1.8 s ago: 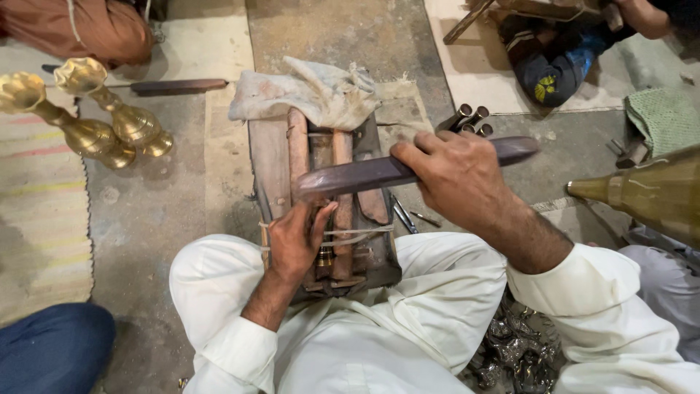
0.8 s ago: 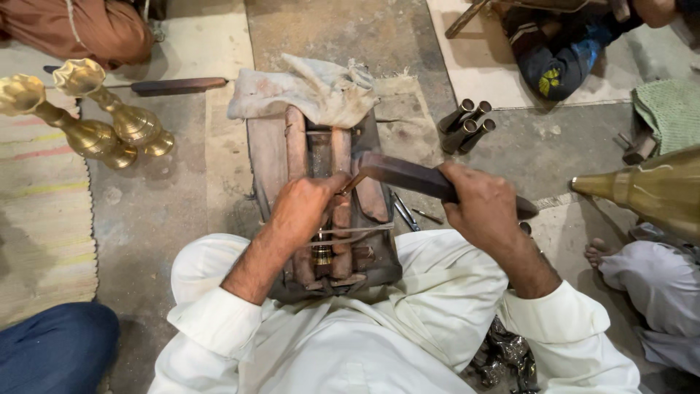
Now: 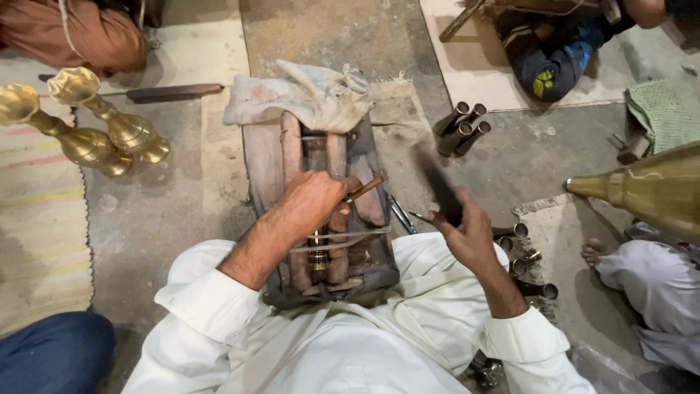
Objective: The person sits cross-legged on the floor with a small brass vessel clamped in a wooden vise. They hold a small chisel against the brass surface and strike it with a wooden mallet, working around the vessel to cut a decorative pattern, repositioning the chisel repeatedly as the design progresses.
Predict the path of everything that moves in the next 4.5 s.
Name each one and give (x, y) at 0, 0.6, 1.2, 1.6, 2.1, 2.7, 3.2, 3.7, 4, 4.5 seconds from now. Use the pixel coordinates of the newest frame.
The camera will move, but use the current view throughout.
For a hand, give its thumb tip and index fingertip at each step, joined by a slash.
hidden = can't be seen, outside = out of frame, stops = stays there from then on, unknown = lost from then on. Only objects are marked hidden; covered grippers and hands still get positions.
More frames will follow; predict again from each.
dark wooden mallet stick: (441, 188) (420, 222) (440, 181) (413, 164) (365, 145) (375, 161) (386, 169) (356, 174) (307, 176) (370, 185)
small chisel: (360, 192) (345, 192) (333, 195) (317, 196) (299, 201) (292, 202) (293, 220) (276, 189) (255, 216) (304, 189)
left hand: (348, 208)/(351, 191) (336, 209)/(340, 188) (324, 210)/(329, 191) (322, 206)/(319, 185) (313, 211)/(299, 203) (307, 207)/(295, 197) (303, 210)/(295, 201) (297, 207)/(286, 187) (275, 231)/(262, 214) (312, 207)/(303, 189)
right hand: (433, 219)/(442, 196) (421, 239)/(424, 218) (439, 198)/(441, 173) (420, 176)/(400, 146) (376, 151)/(351, 130) (387, 173)/(361, 146) (381, 173)/(361, 153) (354, 206)/(362, 186) (307, 205)/(332, 187) (359, 213)/(367, 203)

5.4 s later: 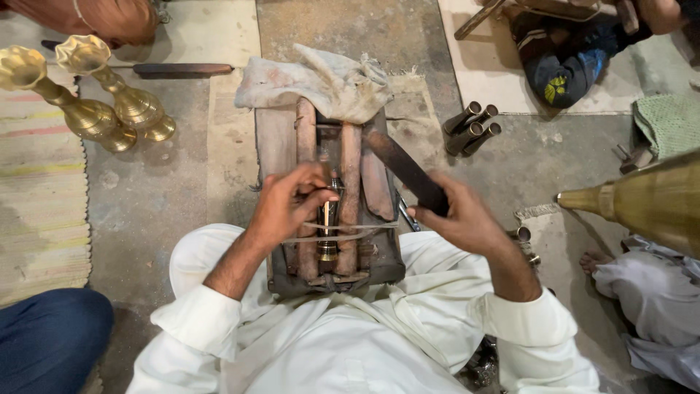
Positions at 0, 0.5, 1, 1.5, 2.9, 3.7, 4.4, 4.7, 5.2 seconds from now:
dark wooden mallet stick: (416, 181) (444, 203) (429, 213) (414, 185) (437, 185) (433, 220) (403, 246) (389, 245) (400, 240)
small chisel: (327, 178) (369, 190) (359, 187) (320, 192) (361, 186) (368, 191) (281, 214) (282, 210) (287, 204)
left hand: (331, 196)/(325, 174) (351, 203)/(363, 185) (345, 200)/(357, 180) (331, 200)/(315, 191) (346, 199)/(353, 183) (349, 205)/(363, 186) (302, 226)/(291, 214) (303, 222)/(292, 209) (306, 216)/(294, 202)
right hand: (407, 211)/(413, 186) (425, 224)/(439, 202) (436, 233)/(435, 199) (422, 194)/(422, 167) (445, 205)/(443, 175) (429, 233)/(438, 211) (381, 249)/(383, 243) (369, 246)/(373, 238) (381, 243)/(385, 237)

